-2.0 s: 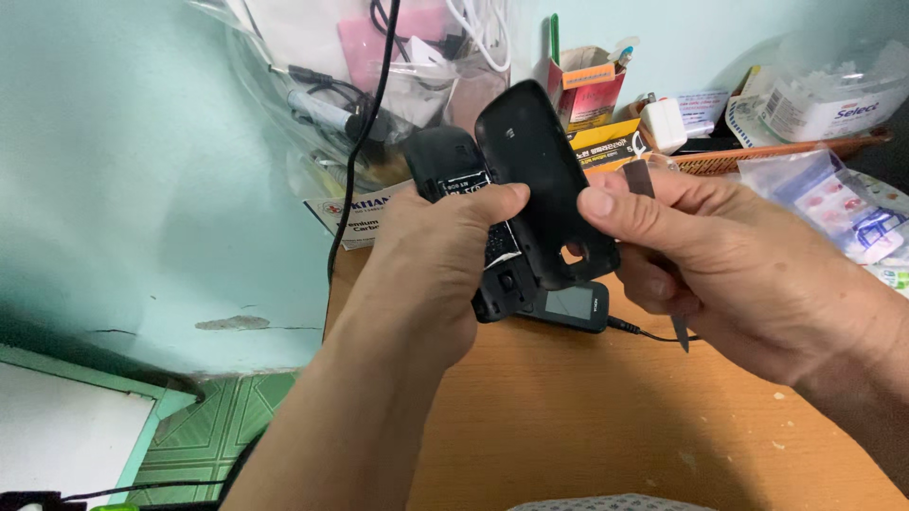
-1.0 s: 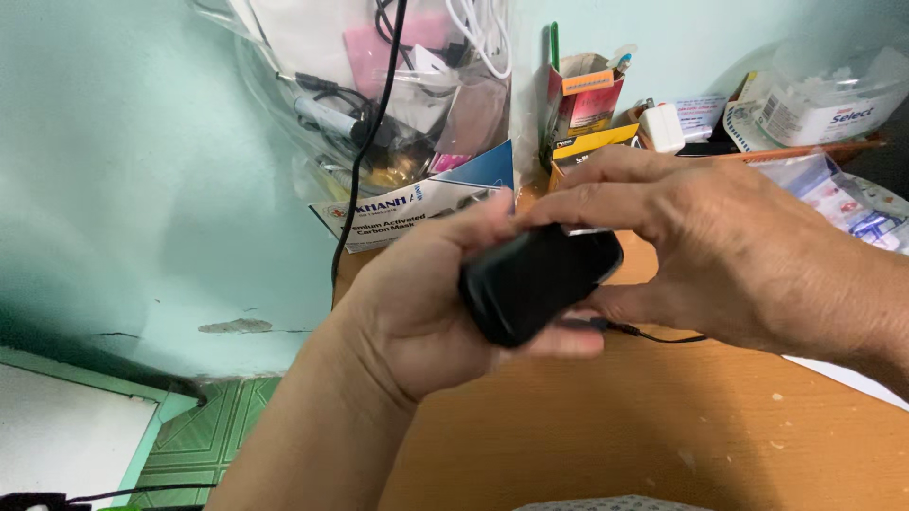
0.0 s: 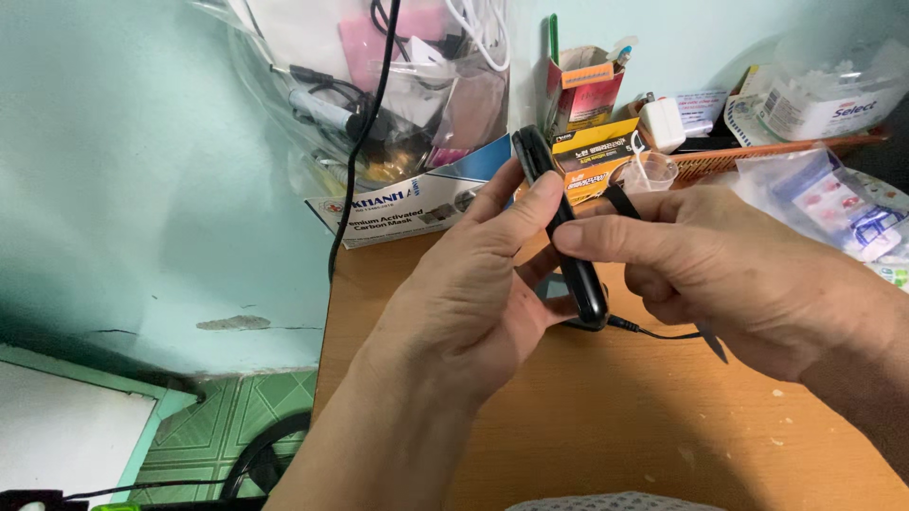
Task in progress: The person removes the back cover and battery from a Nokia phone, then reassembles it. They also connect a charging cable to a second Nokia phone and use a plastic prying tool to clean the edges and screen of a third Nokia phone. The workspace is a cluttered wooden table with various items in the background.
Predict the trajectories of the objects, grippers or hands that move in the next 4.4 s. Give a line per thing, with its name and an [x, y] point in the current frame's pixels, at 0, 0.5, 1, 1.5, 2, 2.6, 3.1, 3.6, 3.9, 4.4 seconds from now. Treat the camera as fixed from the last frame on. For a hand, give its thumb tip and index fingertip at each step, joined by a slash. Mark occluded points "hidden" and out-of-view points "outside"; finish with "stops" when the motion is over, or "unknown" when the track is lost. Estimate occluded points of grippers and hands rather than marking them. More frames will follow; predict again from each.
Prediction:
black Nokia phone with worn keypad: [558, 227] [567, 231] [575, 220] [580, 239] [586, 247] [620, 261] [616, 355] [587, 280] [611, 306] [622, 298]
black phone back cover: [565, 224] [574, 228] [582, 217] [587, 236] [607, 244] hidden hidden [602, 279] [634, 306] [683, 296]
flat gray prying tool: [665, 270] [661, 274] [668, 267] [668, 277] [677, 265] [716, 242] [703, 336] [694, 287] [702, 285] hidden
left hand: [545, 176]/[551, 148] [562, 170]/[565, 140] [563, 164]/[566, 146] [558, 189]/[581, 162] [587, 198]/[582, 174] [628, 238]/[631, 203] [586, 251]/[558, 226] [583, 226]/[564, 203] [624, 258]/[622, 226] [585, 229]/[612, 217]
right hand: [576, 228]/[599, 251] [574, 241]/[593, 259] [595, 227]/[616, 258] [599, 261]/[610, 275] [633, 204]/[642, 257] [653, 189]/[634, 230] [620, 304]/[667, 340] [607, 244]/[620, 284] [642, 222]/[672, 295] [671, 201]/[636, 254]

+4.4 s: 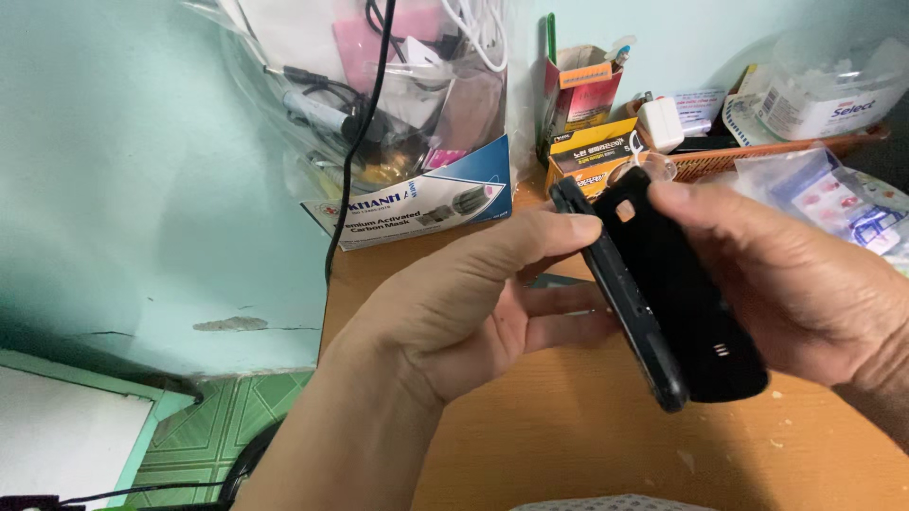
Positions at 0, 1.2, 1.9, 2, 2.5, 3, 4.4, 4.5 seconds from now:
black Nokia phone with worn keypad: [621, 294] [549, 265] [526, 275] [524, 280] [514, 270] [512, 253] [539, 231] [543, 231]
black phone back cover: [682, 291] [657, 260] [634, 270] [632, 276] [618, 250] [653, 222] [546, 229] [550, 228]
flat gray prying tool: hidden [705, 383] [699, 383] [702, 392] [698, 386] [695, 358] hidden hidden
left hand: [582, 225]/[610, 212] [505, 185]/[577, 197] [567, 234]/[544, 232] [571, 237]/[545, 238] [554, 230]/[541, 233] [400, 174]/[517, 184] [527, 173]/[547, 172] [533, 166]/[548, 162]
right hand: [670, 195]/[635, 249] [672, 199]/[602, 251] [628, 264]/[603, 281] [622, 270]/[593, 287] [680, 233]/[579, 271] [709, 199]/[618, 255] [529, 304]/[589, 223] [535, 306]/[590, 227]

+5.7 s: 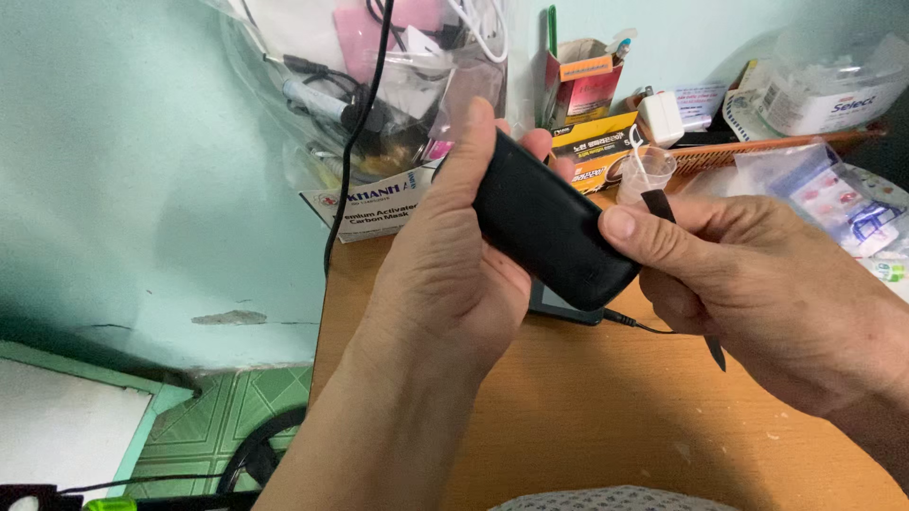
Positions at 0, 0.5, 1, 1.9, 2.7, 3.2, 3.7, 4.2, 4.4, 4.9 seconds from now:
black Nokia phone with worn keypad: [543, 221] [532, 227] [570, 274] [551, 267] [543, 248] [538, 238] [632, 262] [614, 312] [605, 285] [580, 269]
black phone back cover: [545, 220] [535, 226] [572, 274] [553, 267] [546, 248] [540, 237] [634, 259] [614, 311] [605, 284] [580, 269]
flat gray prying tool: [686, 278] [664, 286] [643, 268] [643, 285] [669, 282] [671, 293] [731, 301] [697, 255] [703, 261] [683, 263]
left hand: [469, 112]/[507, 132] [466, 121]/[497, 142] [543, 159]/[564, 164] [544, 174]/[551, 191] [549, 188]/[548, 197] [565, 212]/[566, 220] [622, 236]/[616, 239] [628, 247]/[627, 284] [613, 225]/[613, 253] [584, 218]/[582, 228]
right hand: [627, 219]/[652, 286] [607, 236]/[631, 294] [594, 226]/[599, 279] [578, 251]/[573, 294] [604, 252]/[628, 296] [605, 251]/[625, 295] [667, 163]/[660, 211] [641, 206]/[645, 266] [651, 189]/[651, 246] [631, 198]/[633, 251]

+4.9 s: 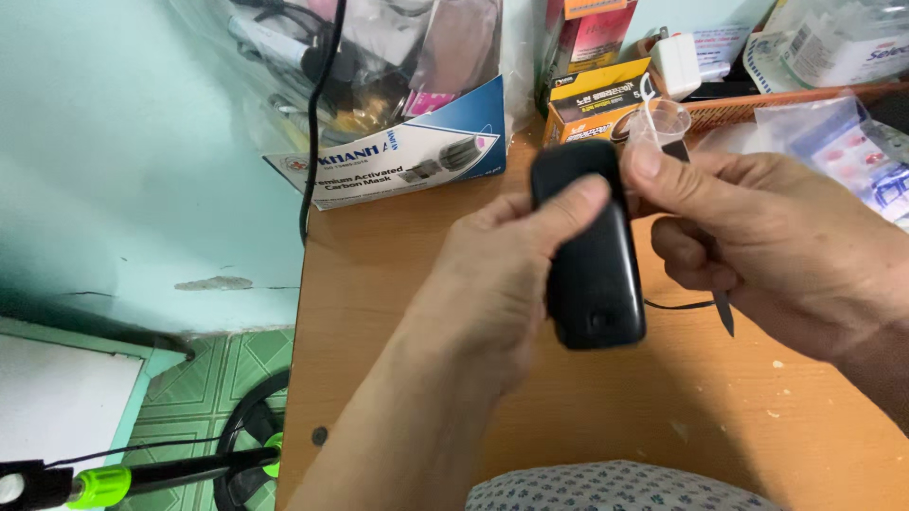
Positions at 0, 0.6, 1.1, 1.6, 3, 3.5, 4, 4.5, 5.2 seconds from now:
black Nokia phone with worn keypad: [588, 247] [583, 253] [563, 227] [547, 219] [600, 289] [594, 283] [580, 258] [578, 238] [513, 228]
black phone back cover: [588, 247] [585, 253] [565, 225] [550, 217] [600, 289] [594, 283] [581, 258] [580, 238] hidden
flat gray prying tool: [703, 241] [679, 259] [682, 259] [688, 272] [693, 248] [681, 250] [669, 265] [673, 265] [774, 396]
left hand: [597, 190]/[592, 201] [589, 192]/[585, 185] [572, 185]/[571, 190] [543, 177]/[537, 207] [598, 185]/[608, 214] [579, 178]/[593, 206] [528, 163]/[563, 179] [527, 154]/[554, 164] [513, 177]/[527, 179]
right hand: [648, 167]/[646, 226] [604, 234]/[607, 261] [632, 203]/[638, 254] [647, 217]/[662, 258] [653, 180]/[666, 243] [636, 182]/[645, 242] [606, 218]/[617, 256] [604, 242]/[607, 264] [618, 248]/[629, 295]

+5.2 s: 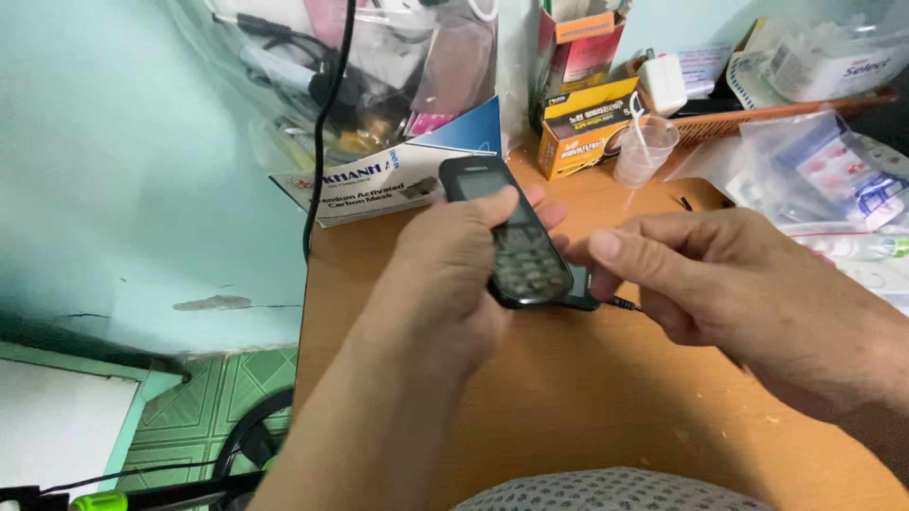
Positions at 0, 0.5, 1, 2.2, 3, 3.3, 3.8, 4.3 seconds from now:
black Nokia phone with worn keypad: [508, 234] [458, 263] [543, 219] [589, 204] [687, 191] [675, 211] [695, 234] [657, 253]
flat gray prying tool: [731, 358] [635, 436] [699, 438] stops
black charging cable: [628, 305] [628, 305] [617, 294] [617, 299] [811, 364] [801, 383] [840, 374] [810, 384]
left hand: [508, 186]/[521, 188] [462, 183]/[475, 236] [609, 241]/[584, 188] [668, 246]/[625, 222] [830, 316]/[780, 208] [808, 330]/[770, 212] [818, 364]/[780, 246] [821, 337]/[763, 277]
right hand: [607, 252]/[619, 296] [628, 426]/[625, 415] [635, 305]/[629, 302] [613, 310]/[594, 281] [841, 175]/[777, 152] [832, 188]/[766, 158] [822, 182]/[771, 162] [782, 188]/[728, 175]

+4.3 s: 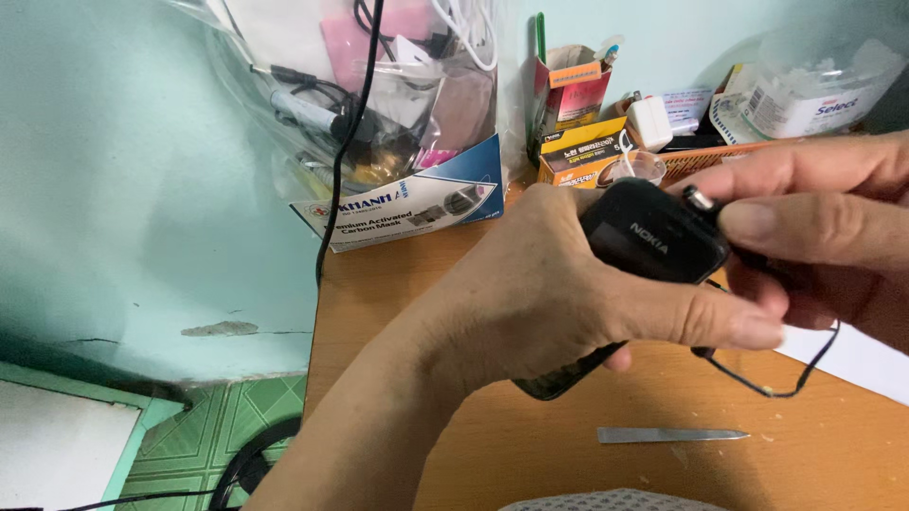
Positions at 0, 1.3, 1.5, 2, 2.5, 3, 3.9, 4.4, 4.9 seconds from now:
black Nokia phone with worn keypad: [632, 270] [618, 262] [634, 264] [657, 274] [646, 297] [627, 320] [676, 277] [677, 239] [682, 224]
black charging cable: [784, 392] [777, 367] [791, 385] [813, 416] [694, 290] [687, 306] [706, 260] [708, 221] [708, 200]
left hand: [756, 332]/[722, 289] [666, 319]/[609, 257] [683, 313]/[633, 265] [686, 320]/[673, 264] [658, 358]/[654, 308] [622, 390]/[644, 322] [702, 335]/[669, 293] [694, 294]/[676, 232] [718, 264]/[698, 189]
right hand: [748, 216]/[704, 206] [656, 254]/[649, 248] [671, 259]/[666, 276] [707, 260]/[695, 284] [699, 299]/[683, 313] [713, 339]/[695, 326] [737, 282]/[701, 290] [733, 234]/[691, 203] [747, 215]/[706, 217]

